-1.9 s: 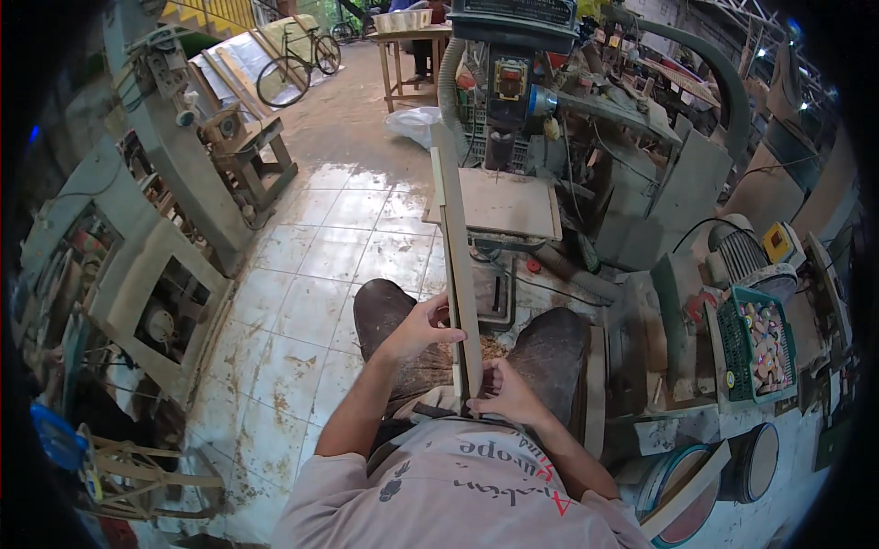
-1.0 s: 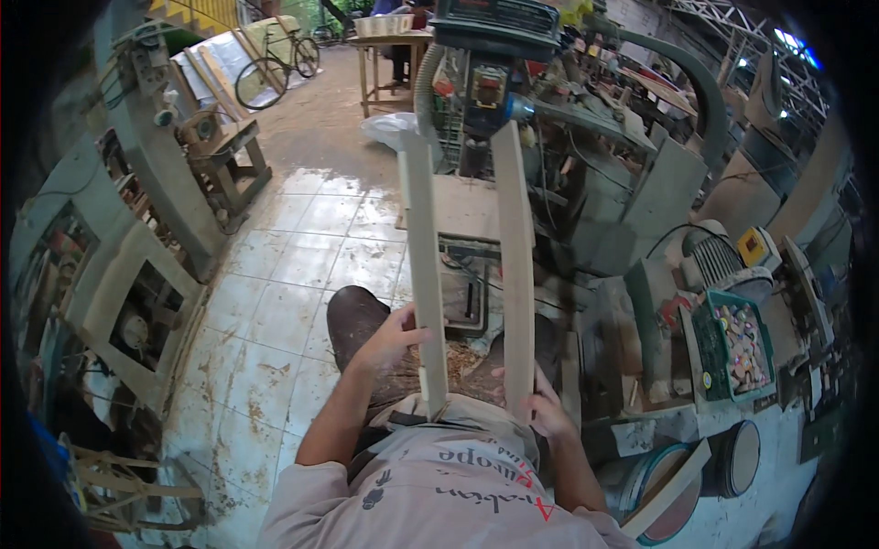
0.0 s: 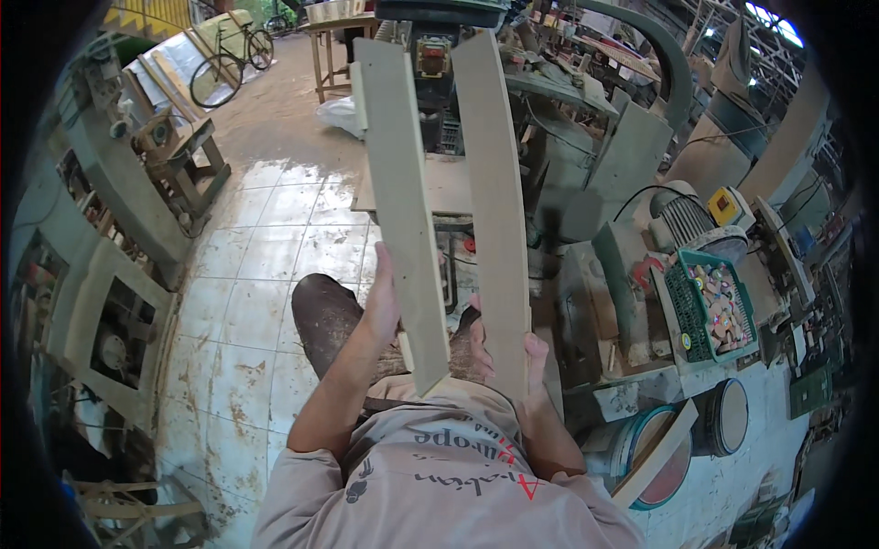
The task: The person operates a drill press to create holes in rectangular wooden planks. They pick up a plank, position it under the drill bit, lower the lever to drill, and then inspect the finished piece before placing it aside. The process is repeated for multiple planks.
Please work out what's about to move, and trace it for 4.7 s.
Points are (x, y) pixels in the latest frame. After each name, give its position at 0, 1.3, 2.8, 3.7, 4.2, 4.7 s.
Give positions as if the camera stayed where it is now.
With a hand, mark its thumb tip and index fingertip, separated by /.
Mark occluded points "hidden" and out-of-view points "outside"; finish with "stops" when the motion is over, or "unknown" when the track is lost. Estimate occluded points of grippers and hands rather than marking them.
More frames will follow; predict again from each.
wooden drilling template with edge stops: (402, 220) (410, 211) (459, 234) (454, 233) (426, 238) (408, 236)
plain rectangular wooden plank: (499, 220) (431, 201) (480, 231) (477, 227) (449, 233) (442, 233)
left hand: (371, 243)/(434, 250) (393, 227)/(449, 232) (462, 316)/(466, 292) (451, 328)/(455, 282) (449, 144)/(462, 110) (428, 145)/(434, 108)
right hand: (530, 336)/(478, 301) (435, 317)/(455, 262) (462, 218)/(505, 152) (452, 241)/(503, 154) (423, 257)/(473, 160) (411, 242)/(476, 169)

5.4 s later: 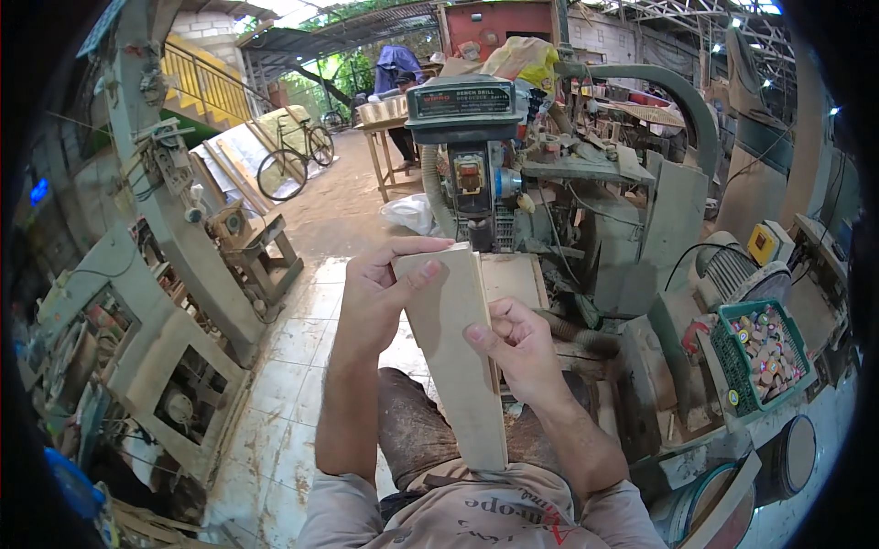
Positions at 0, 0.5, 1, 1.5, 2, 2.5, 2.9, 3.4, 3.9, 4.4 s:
wooden drilling template with edge stops: (458, 328) (460, 318) (485, 347) (509, 350) hidden hidden hidden (404, 328) (427, 323) (408, 359)
plain rectangular wooden plank: (457, 343) (491, 343) (507, 344) (522, 359) (504, 321) (434, 307) (425, 313) (397, 347) (419, 345) (411, 346)
left hand: (434, 267)/(439, 245) (466, 309)/(474, 281) (499, 319)/(501, 289) (524, 326)/(526, 296) (501, 361)/(495, 340) (423, 322)/(442, 308) (427, 323)/(447, 298) (345, 310)/(359, 289) (377, 315)/(378, 302) (383, 329)/(372, 320)
right hand: (473, 328)/(470, 317) (519, 300)/(509, 293) (530, 304)/(520, 281) (532, 204)/(528, 253) (535, 231)/(544, 209) (476, 380)/(475, 360) (475, 375)/(470, 351) (472, 424)/(471, 398) (484, 410)/(489, 363) (509, 385)/(493, 363)

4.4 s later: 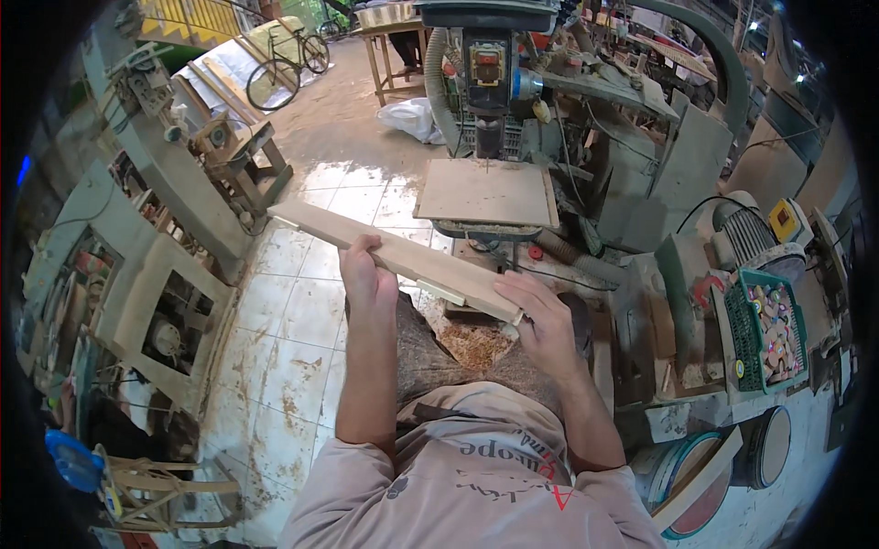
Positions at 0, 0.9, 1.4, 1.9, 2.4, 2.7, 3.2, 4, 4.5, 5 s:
wooden drilling template with edge stops: (401, 273) (429, 280) (403, 247) (366, 239) (417, 241) (416, 239) (427, 233) (432, 231) stops
plain rectangular wooden plank: (405, 258) (440, 295) (415, 256) (378, 244) (428, 251) (427, 249) (439, 243) (443, 241) (450, 245) (451, 245)
drill press feed lever with black grip: hidden hidden hidden hidden (576, 46) (577, 34) (585, 30) (578, 40) stops
left hand: (373, 237)/(360, 226) (401, 289)/(386, 304) (375, 257)/(365, 277) (339, 254)/(337, 275) (391, 249)/(383, 269) (399, 241)/(388, 265) (411, 234)/(400, 257) (418, 234)/(404, 257) (423, 241)/(411, 262) (425, 241)/(412, 265)
right hand: (516, 311)/(501, 284) (535, 201)/(525, 207) (582, 92)/(572, 91) (414, 228)/(433, 201) (586, 128)/(594, 113) (584, 2)/outside outside (600, 5)/(586, 7) (597, 7)/(585, 10) (597, 8)/(586, 15)

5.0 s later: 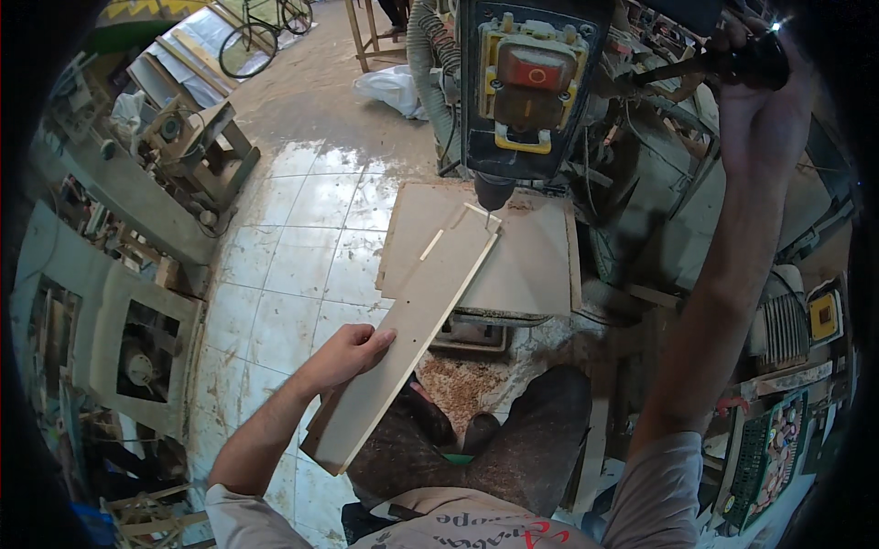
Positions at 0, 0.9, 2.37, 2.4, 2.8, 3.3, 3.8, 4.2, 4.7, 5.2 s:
wooden drilling template with edge stops: (411, 318) (410, 317) (470, 342) (476, 340) (511, 295) (483, 253) (485, 239) (475, 241) stops
plain rectangular wooden plank: (430, 334) (429, 332) (496, 342) (501, 340) (527, 279) (486, 230) (486, 216) (474, 221) stops
drill press feed lever with black grip: (714, 63) (716, 201) (653, 40) (653, 40) (653, 40) (653, 40) (700, 34) (679, 32) (704, 49) (705, 62)
left hand: (393, 333)/(378, 360) (390, 331)/(378, 357) (456, 352)/(455, 367) (462, 352)/(461, 366) (475, 336)/(466, 327) (457, 274)/(453, 232) (464, 260)/(460, 224) (461, 266)/(454, 231) stops

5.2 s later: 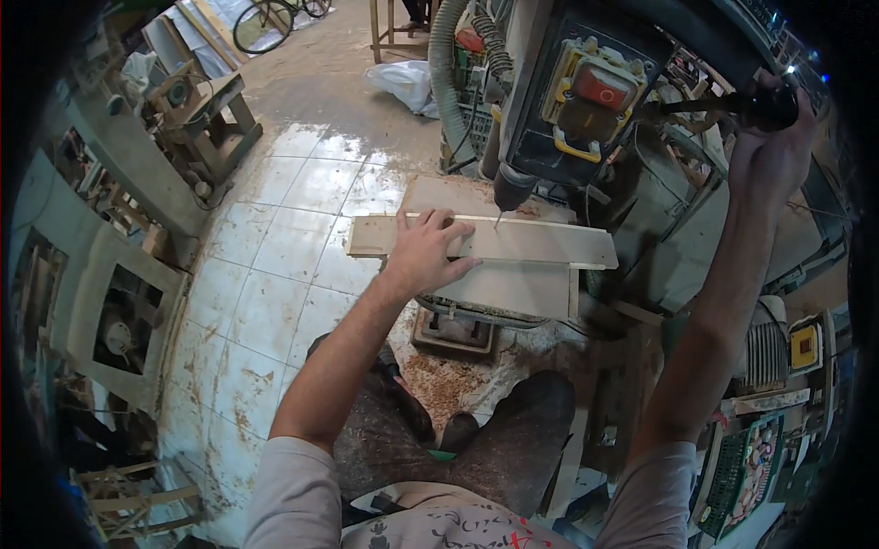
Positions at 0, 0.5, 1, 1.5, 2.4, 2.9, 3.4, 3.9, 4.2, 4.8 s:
wooden drilling template with edge stops: (485, 240) (487, 240) (488, 239) (489, 241) (505, 223) stops
plain rectangular wooden plank: (485, 220) (488, 220) (488, 218) (490, 220) (527, 205) (530, 206) (528, 206) (530, 207) (529, 207) (518, 207)
drill press feed lever with black grip: (728, 104) (731, 199) (666, 255) (721, 80) (724, 85) (729, 100) (734, 119) (702, 230) (664, 254) (705, 68)
left hand: (472, 264)/(466, 230) (475, 264)/(470, 230) (472, 266)/(466, 231) (466, 262)/(462, 228) (487, 242)/(484, 214) (488, 244)/(482, 212) (488, 244)/(481, 213) (487, 245)/(481, 215) (486, 242)/(480, 212) (478, 246)/(474, 217)
right hand: (802, 99)/(777, 67) (803, 253)/(782, 221) (698, 330)/(678, 320) (773, 53)/(767, 38) (786, 63)/(771, 50) (795, 81)/(783, 66) (805, 112)/(782, 85) (748, 307)/(732, 287) (690, 329)/(672, 316) (756, 20)/(737, 4)

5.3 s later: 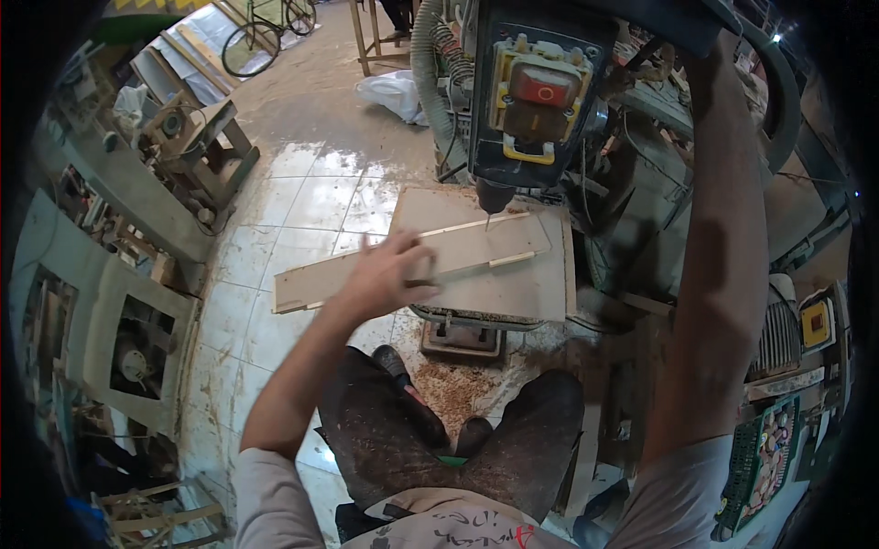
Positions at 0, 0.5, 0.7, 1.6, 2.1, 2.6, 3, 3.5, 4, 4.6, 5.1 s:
wooden drilling template with edge stops: (423, 261) (386, 268) (380, 272) (377, 280) (380, 279) (382, 278) (379, 277) (377, 275) (468, 296) (447, 426) (419, 483)
plain rectangular wooden plank: (429, 233) (419, 226) (412, 229) (411, 232) (415, 231) (415, 231) (414, 230) (416, 228) (457, 279) (434, 422) (405, 479)
drill press feed lever with black grip: (666, 41) (670, 41) (666, 39) (696, 78) (711, 102) (688, 221) (654, 247) (666, 41) hidden hidden hidden
left hand: (434, 291)/(428, 256) (437, 270)/(437, 240) (431, 272)/(430, 242) (429, 277)/(427, 248) (430, 277)/(429, 248) (427, 278)/(428, 248) (427, 278)/(428, 248) (430, 275)/(430, 246) (452, 338)/(452, 295) (464, 413)/(460, 344) (474, 455)/(470, 303)

